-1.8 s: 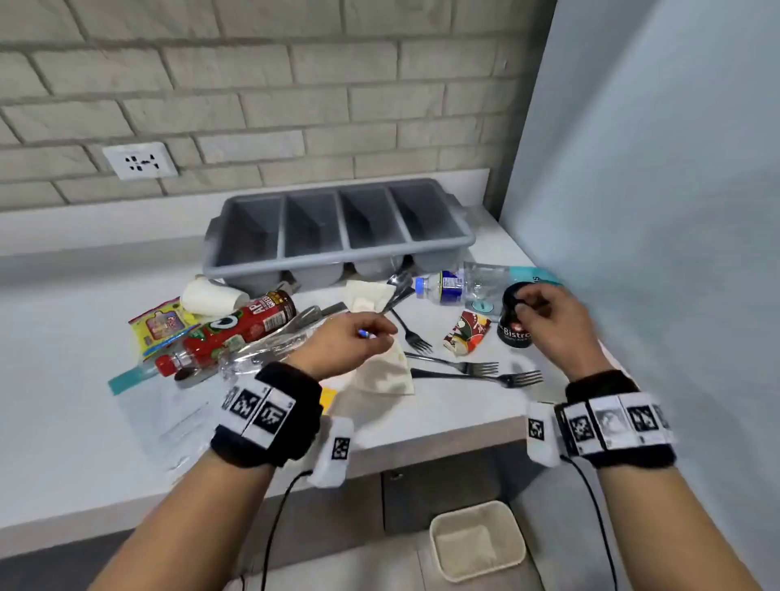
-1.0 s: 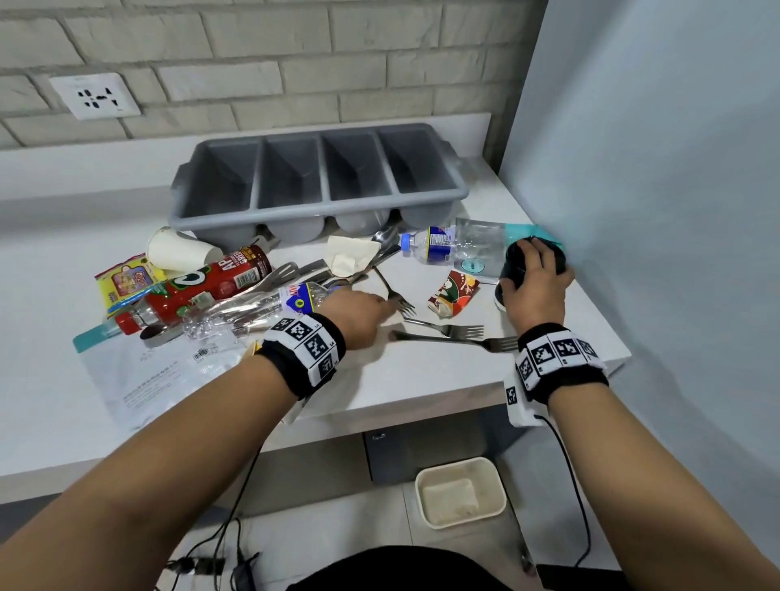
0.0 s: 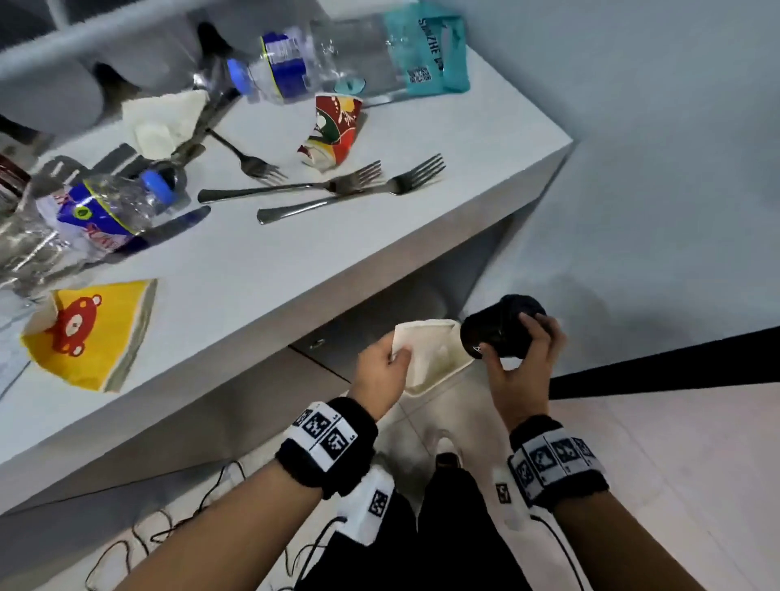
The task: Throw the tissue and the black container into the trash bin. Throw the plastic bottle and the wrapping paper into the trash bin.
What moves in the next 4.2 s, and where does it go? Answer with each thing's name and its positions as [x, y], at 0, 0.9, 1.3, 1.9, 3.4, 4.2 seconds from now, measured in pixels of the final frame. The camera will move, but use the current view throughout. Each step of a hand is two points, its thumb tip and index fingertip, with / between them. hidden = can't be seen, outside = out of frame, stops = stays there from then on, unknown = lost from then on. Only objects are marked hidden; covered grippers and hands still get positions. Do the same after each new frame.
white paper tissue: [422, 349] [431, 352] [432, 354] [434, 358] [434, 358] hidden
black lidded cup: [501, 327] [440, 354] [428, 360] [409, 371] stops
clear bottle with blue cap: [317, 63] [317, 63] [317, 63] [317, 63] outside [484, 369]
crumpled red patterned wrapping paper: [331, 132] [331, 132] [331, 132] [331, 132] [302, 26] [414, 371]
left hand: [405, 348]/[413, 337] [430, 355]/[428, 348] [454, 351]/[455, 343] [322, 126]/[329, 116] [288, 9]/[299, 6] [413, 385]/[423, 376]
right hand: [484, 346]/[519, 316] [455, 360]/[458, 345] [481, 339]/[478, 323] [478, 129]/[468, 102] [433, 77]/outside [478, 424]/[509, 386]

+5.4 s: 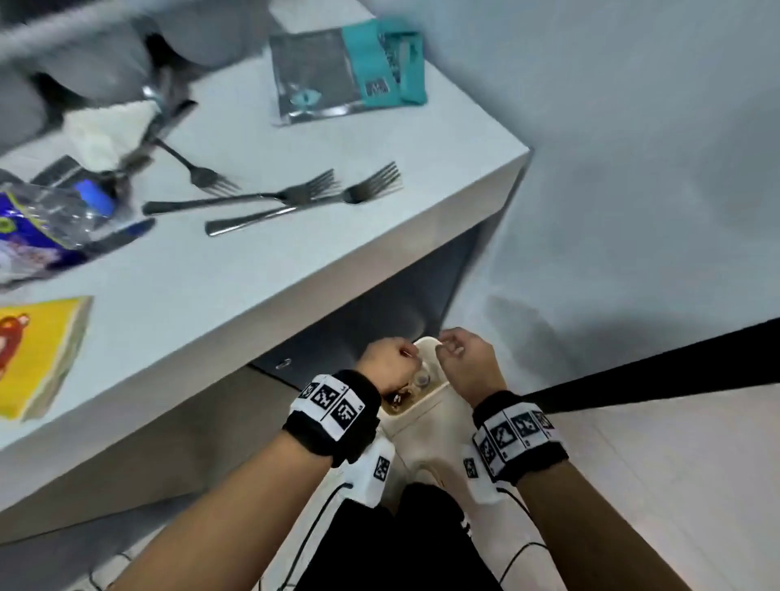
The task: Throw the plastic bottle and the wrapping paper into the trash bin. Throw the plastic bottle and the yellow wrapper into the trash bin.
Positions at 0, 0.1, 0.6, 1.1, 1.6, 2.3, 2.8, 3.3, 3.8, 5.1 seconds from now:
crushed clear bottle with blue label: [43, 225] [43, 225] [43, 225] outside [4, 263] [24, 197] [330, 172] [488, 375] [419, 370] [413, 367]
yellow wrapper with red bear: [37, 356] [37, 356] [37, 356] [37, 356] [45, 337] [46, 338] [232, 315] [401, 390] [396, 357] [383, 393]
left hand: [421, 360]/[422, 355] [409, 352]/[415, 347] [16, 231]/[61, 213] outside [11, 344]/outside outside [135, 273]/[152, 281] [380, 369]/[374, 360] [394, 357]/[393, 347] [363, 285]/[360, 274]
right hand: [439, 348]/[435, 342] [436, 326]/[430, 321] [177, 184]/[166, 174] outside [8, 271]/outside [19, 241]/outside [301, 289]/[364, 207] [493, 420]/[515, 377] [448, 379]/[438, 353] [414, 273]/[399, 258]

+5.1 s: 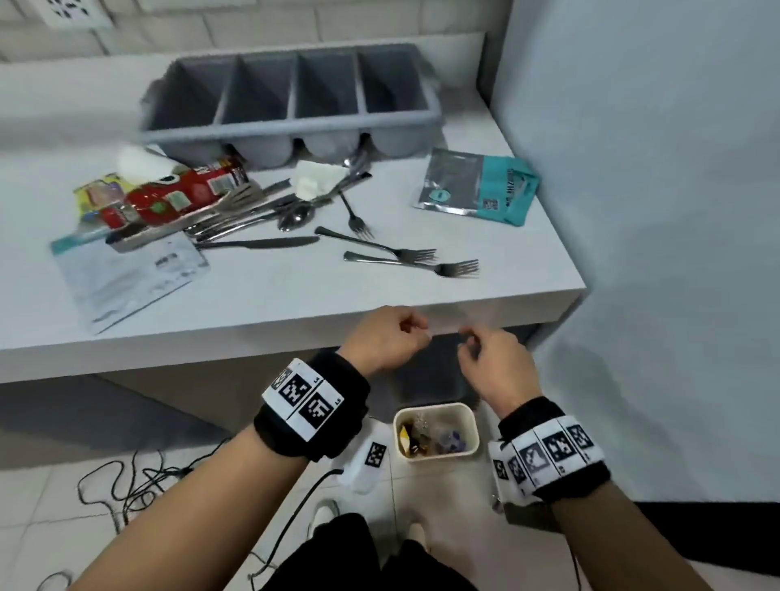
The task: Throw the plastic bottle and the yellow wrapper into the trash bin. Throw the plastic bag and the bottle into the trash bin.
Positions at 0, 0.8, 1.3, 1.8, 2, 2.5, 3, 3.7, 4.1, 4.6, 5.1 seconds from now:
white plastic bag with teal top: [126, 275] [126, 275] [140, 278] [124, 267] [97, 255] outside [69, 166] [454, 329] [440, 386] [443, 412] [448, 414]
red drink bottle: [174, 196] [174, 196] [176, 197] [182, 196] [177, 187] [170, 179] [267, 177] [524, 344] [470, 411] [435, 430] [441, 433]
left hand: [421, 329]/[422, 323] [91, 253]/[82, 243] [89, 265]/[31, 240] [53, 257]/[58, 256] [13, 239]/[35, 235] outside [10, 153]/[19, 139] [417, 329]/[427, 312] [419, 382]/[427, 373] [429, 420]/[427, 416] [428, 433]/[426, 412]
right hand: [455, 337]/[451, 324] [167, 213]/[162, 189] [179, 208]/[140, 166] [175, 209]/[154, 171] [173, 204]/[148, 163] [160, 205]/[139, 154] [247, 205]/[280, 153] [501, 360]/[540, 341] [460, 423]/[481, 401] [437, 443]/[432, 422] [451, 440]/[450, 430]

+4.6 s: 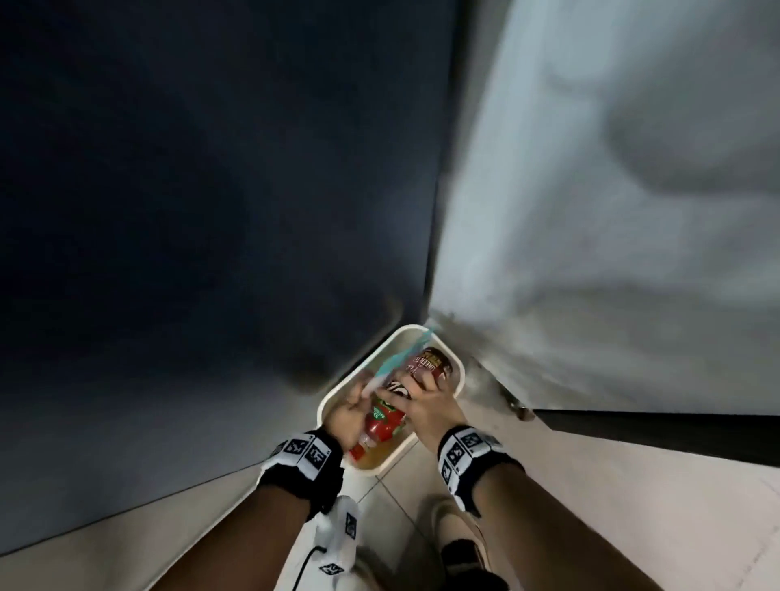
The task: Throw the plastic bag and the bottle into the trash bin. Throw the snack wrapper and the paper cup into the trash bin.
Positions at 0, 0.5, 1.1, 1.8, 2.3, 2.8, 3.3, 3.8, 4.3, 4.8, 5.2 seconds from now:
white plastic bag with teal top: [392, 367] [400, 371] [405, 408] stops
red drink bottle: [397, 400] [406, 409] [389, 431] stops
left hand: [377, 399]/[372, 389] [384, 433]/[363, 393] unknown
right hand: [411, 422]/[385, 393] [431, 414]/[418, 394] unknown

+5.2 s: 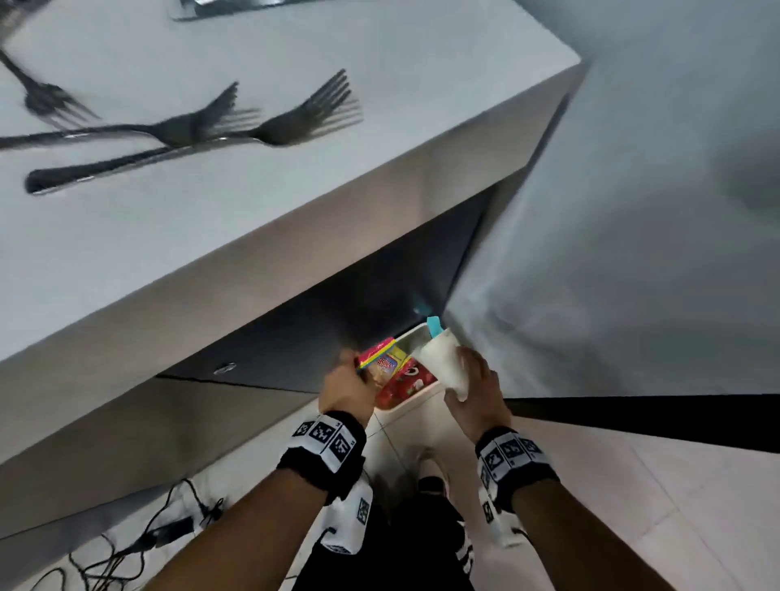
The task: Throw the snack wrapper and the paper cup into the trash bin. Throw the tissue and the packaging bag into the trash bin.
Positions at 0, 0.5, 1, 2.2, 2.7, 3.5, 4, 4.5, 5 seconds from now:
yellow snack wrapper: [381, 362] [400, 346] [418, 349] [414, 340] stops
white paper cup: [444, 362] [425, 341] [423, 364] [433, 351] stops
white paper tissue: outside outside outside outside hidden hidden outside hidden [406, 337]
teal and silver packaging bag: outside outside outside outside outside outside outside outside [613, 211]
left hand: [364, 370]/[362, 361] [397, 362]/[394, 344] [419, 362]/[416, 355] [109, 225]/[158, 202] outside outside outside unknown
right hand: [447, 390]/[458, 347] [433, 366]/[428, 342] [433, 369]/[429, 350] [272, 168]/[250, 145] outside [242, 38]/outside outside unknown

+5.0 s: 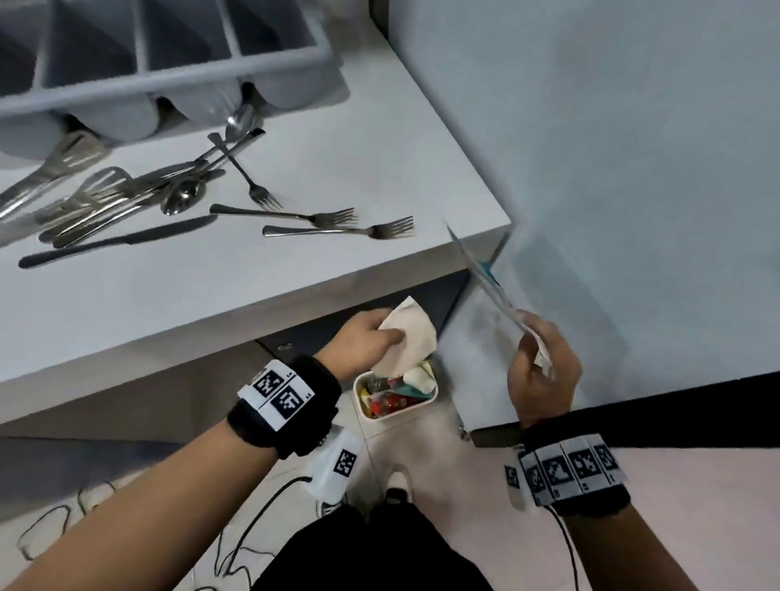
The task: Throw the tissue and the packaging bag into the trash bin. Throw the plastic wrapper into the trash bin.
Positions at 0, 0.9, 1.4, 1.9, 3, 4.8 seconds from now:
white paper tissue: [406, 336] [384, 367] [380, 384] [384, 384] [378, 388] [378, 388]
teal and silver packaging bag: [497, 296] [414, 379] [407, 391] [399, 391] stops
left hand: [397, 332]/[404, 325] [380, 371]/[383, 369] [383, 416]/[381, 392] [382, 396]/[387, 382] unknown
right hand: [522, 344]/[514, 320] [400, 390]/[391, 383] [377, 416]/[393, 391] [392, 444]/[389, 433] unknown

